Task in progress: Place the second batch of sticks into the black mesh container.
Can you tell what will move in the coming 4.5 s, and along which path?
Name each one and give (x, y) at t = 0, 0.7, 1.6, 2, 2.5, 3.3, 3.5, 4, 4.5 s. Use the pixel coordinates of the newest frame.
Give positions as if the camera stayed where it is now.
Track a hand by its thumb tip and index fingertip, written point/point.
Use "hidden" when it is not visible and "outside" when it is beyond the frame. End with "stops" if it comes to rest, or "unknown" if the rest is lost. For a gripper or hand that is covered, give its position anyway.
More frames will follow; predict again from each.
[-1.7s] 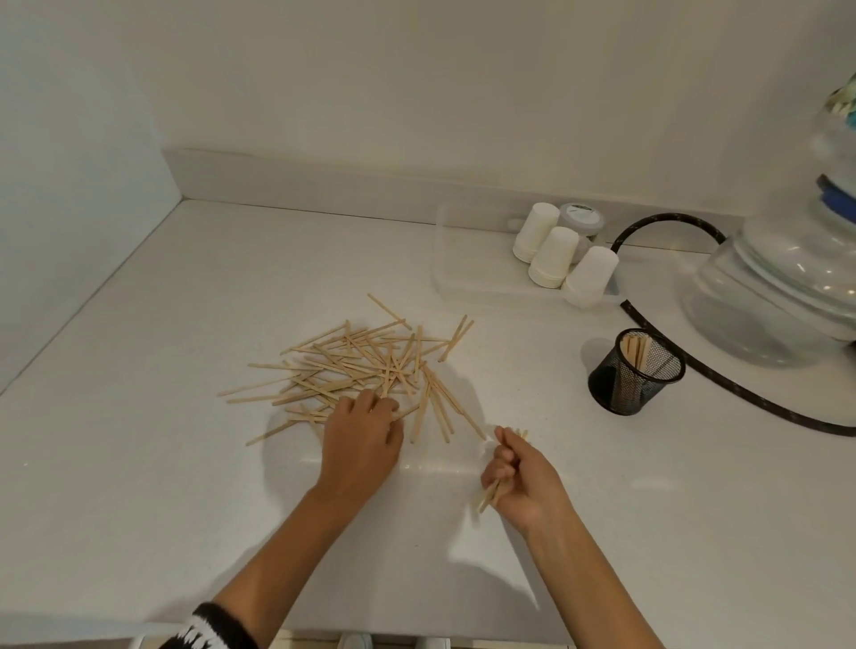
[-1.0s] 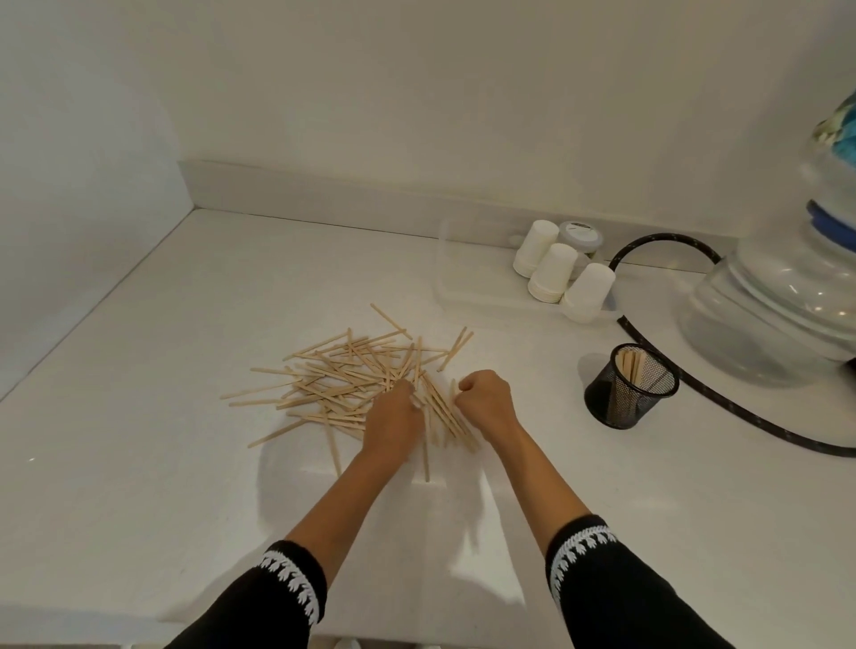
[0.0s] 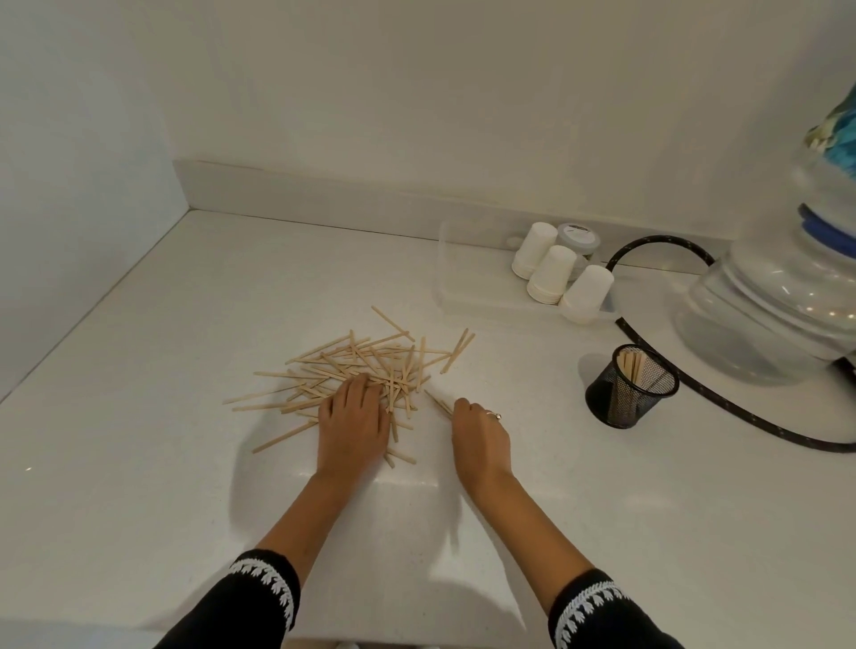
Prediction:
bundle of wooden sticks: (453, 413) (445, 414) (430, 385) (384, 430) (361, 435) (362, 437) (362, 438) (362, 437) (377, 429)
left hand: (376, 411)/(375, 394) (441, 378)/(462, 391) (459, 361)/(450, 386) (390, 358)/(382, 386) (370, 372)/(364, 395) (360, 367)/(363, 396) (360, 368)/(363, 395) (361, 370)/(364, 396) (382, 359)/(392, 386)
right hand: (475, 434)/(460, 415) (444, 401)/(443, 405) (453, 407)/(428, 398) (445, 390)/(431, 396) (423, 336)/(440, 344) (422, 390)/(410, 377) (401, 404)/(403, 379) (430, 406)/(419, 402) (452, 411)/(455, 400)

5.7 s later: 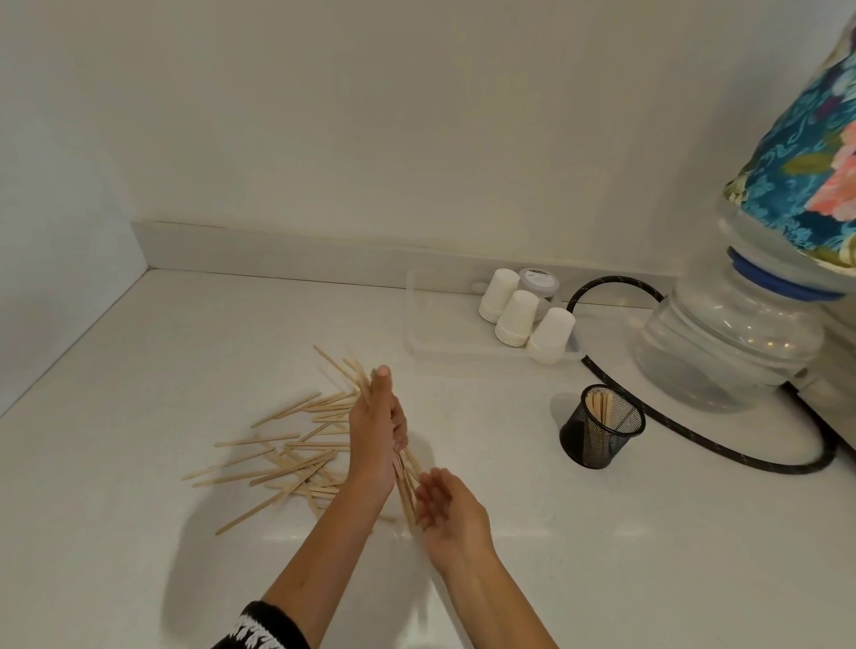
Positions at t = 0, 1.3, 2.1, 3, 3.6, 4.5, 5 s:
bundle of wooden sticks: (393, 452) (418, 434) (417, 483) (420, 495) (408, 433) (370, 439) (497, 403)
left hand: (388, 367)/(390, 413) (449, 406)/(433, 436) (456, 441)/(445, 461) (393, 425)/(437, 469) (443, 402)/(412, 454) (374, 399)/(377, 439) (459, 381)/(482, 408)
right hand: (433, 477)/(422, 478) (406, 431)/(408, 437) (422, 380)/(419, 374) (415, 430)/(417, 429) (422, 475)/(399, 471) (382, 467)/(378, 452) (527, 423)/(534, 410)

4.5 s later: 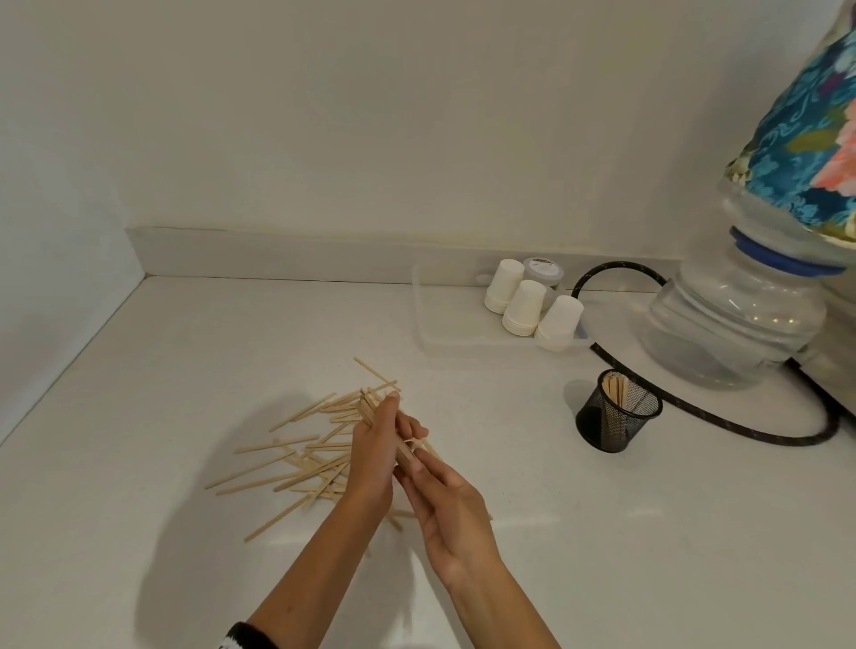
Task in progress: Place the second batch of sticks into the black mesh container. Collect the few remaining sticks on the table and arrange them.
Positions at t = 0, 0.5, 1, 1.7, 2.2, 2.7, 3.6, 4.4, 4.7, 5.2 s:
bundle of wooden sticks: (396, 436) (520, 393) (675, 348) (630, 394) (626, 396) stops
bundle of wooden sticks: hidden hidden (323, 477) (323, 477) (323, 477) (323, 477) (353, 482) (354, 477) (363, 462) (388, 448)
left hand: (397, 397)/(405, 436) (481, 373)/(504, 399) (540, 432)/(517, 404) (537, 430)/(517, 405) (531, 443)/(521, 415) (396, 470)/(401, 437) (331, 474)/(315, 434) (256, 462)/(249, 446) stops
right hand: (412, 464)/(405, 449) (553, 411)/(559, 398) (702, 330)/(688, 321) (645, 372)/(625, 368) (624, 379)/(605, 371) (459, 476)/(456, 454) (355, 536)/(385, 459) (387, 532)/(370, 485) (384, 473)/(366, 444) (388, 459)/(374, 452)

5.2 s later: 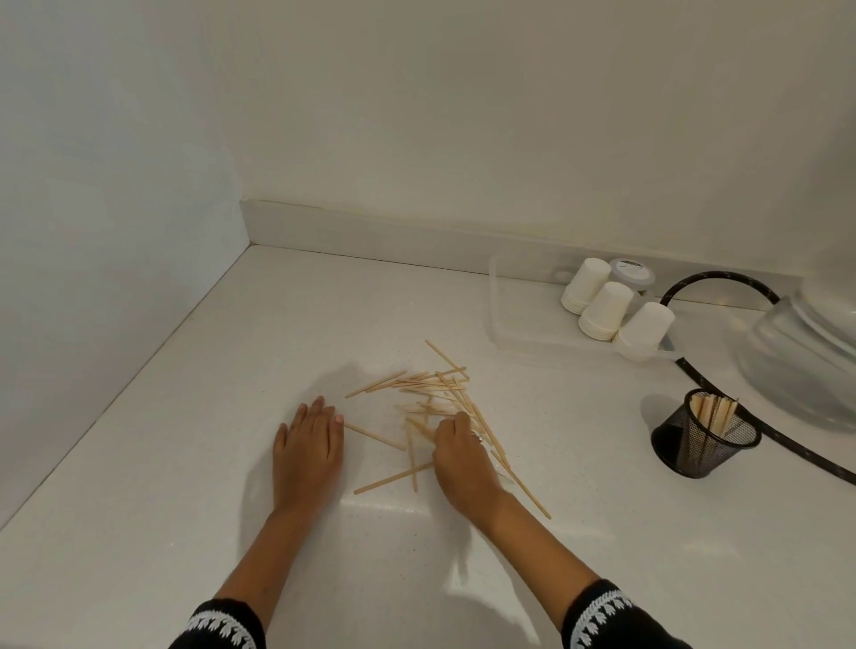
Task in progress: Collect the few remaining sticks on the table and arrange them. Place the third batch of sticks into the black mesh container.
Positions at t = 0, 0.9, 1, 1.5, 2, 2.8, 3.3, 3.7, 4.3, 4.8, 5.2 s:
bundle of wooden sticks: (452, 431) (498, 376) (497, 385) (483, 408) (493, 410) (454, 455) (482, 456) (577, 449) (776, 387) (710, 423) (713, 419)
left hand: (333, 421)/(329, 409) (335, 420)/(331, 416) (336, 421)/(331, 415) (336, 421)/(333, 412) (336, 421)/(332, 412) (465, 450)/(464, 466) (478, 456)/(467, 483) (573, 449)/(563, 474) (597, 450)/(571, 418) stops
right hand: (453, 441)/(440, 432) (479, 355)/(485, 399) (479, 365)/(473, 413) (469, 381)/(472, 424) (481, 380)/(483, 425) (469, 402)/(436, 421) (494, 433)/(488, 435) (594, 439)/(590, 428) (813, 365)/(799, 355) (716, 407)/(687, 407) (737, 385)/(722, 387)

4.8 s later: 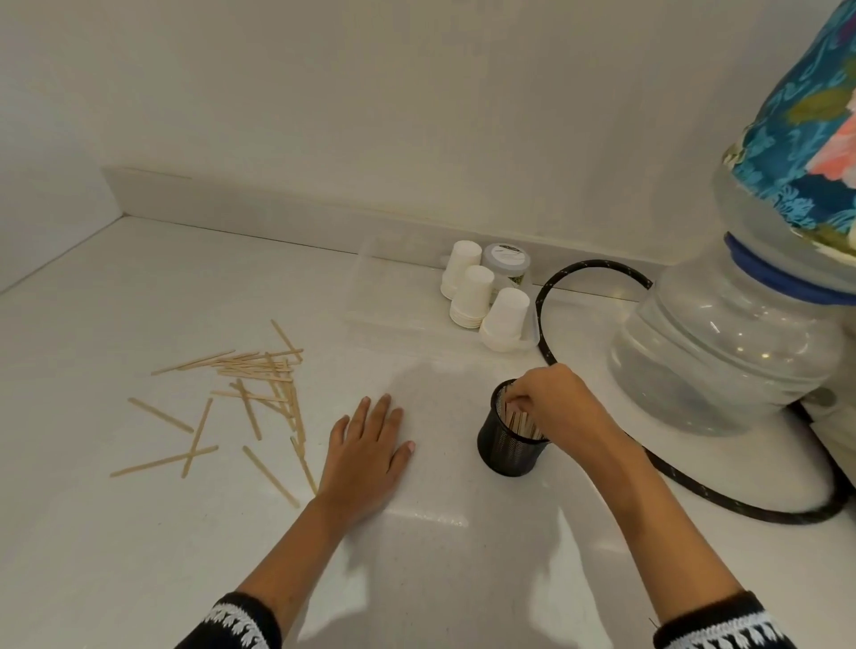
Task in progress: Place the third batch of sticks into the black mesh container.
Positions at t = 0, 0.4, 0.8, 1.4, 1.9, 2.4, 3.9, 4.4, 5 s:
small bunch of wooden sticks: (187, 451) (187, 451) (187, 451) (184, 449) (187, 449) (187, 442) (202, 471) (192, 484) (165, 475)
left hand: (408, 441)/(397, 404) (406, 444)/(396, 403) (356, 459)/(365, 422) (171, 465)/(157, 450) (159, 446)/(165, 447) (145, 438)/(169, 435) (176, 469)/(179, 440) (170, 446)/(166, 423) (161, 405)/(189, 437)
right hand: (522, 397)/(502, 397) (531, 373)/(524, 375) (397, 443)/(402, 438) (248, 486)/(257, 461) (253, 489)/(248, 461) (252, 472)/(255, 460) (197, 448)/(197, 442) (204, 451)/(180, 454) (144, 410)/(121, 435)

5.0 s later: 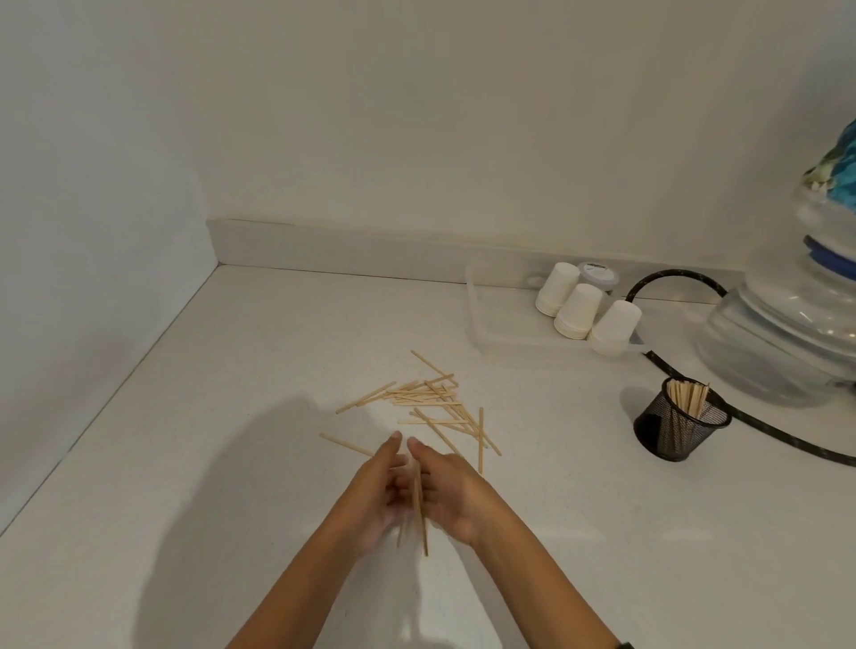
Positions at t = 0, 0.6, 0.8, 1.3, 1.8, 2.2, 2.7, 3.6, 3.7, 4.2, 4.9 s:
small bunch of wooden sticks: (417, 500) (350, 493) (355, 504) (346, 509) (343, 514) (343, 512) (370, 486) (367, 456) (368, 457) (376, 439) (390, 433)
left hand: (404, 436)/(424, 463) (350, 450)/(363, 447) (358, 460)/(359, 437) (338, 446)/(349, 421) (335, 435)/(347, 430) (322, 442)/(334, 457) (337, 418)/(361, 440) (341, 409)/(322, 386) (338, 409)/(328, 391) (338, 388)/(342, 372) (360, 364)/(390, 382)
right hand: (407, 441)/(387, 468) (447, 429)/(472, 412) (449, 438)/(441, 408) (469, 438)/(455, 422) (469, 440)/(461, 435) (466, 442)/(458, 449) (420, 467)/(416, 461) (370, 473)/(369, 467) (368, 468)/(368, 462) (422, 449)/(402, 453) (404, 436)/(392, 418)

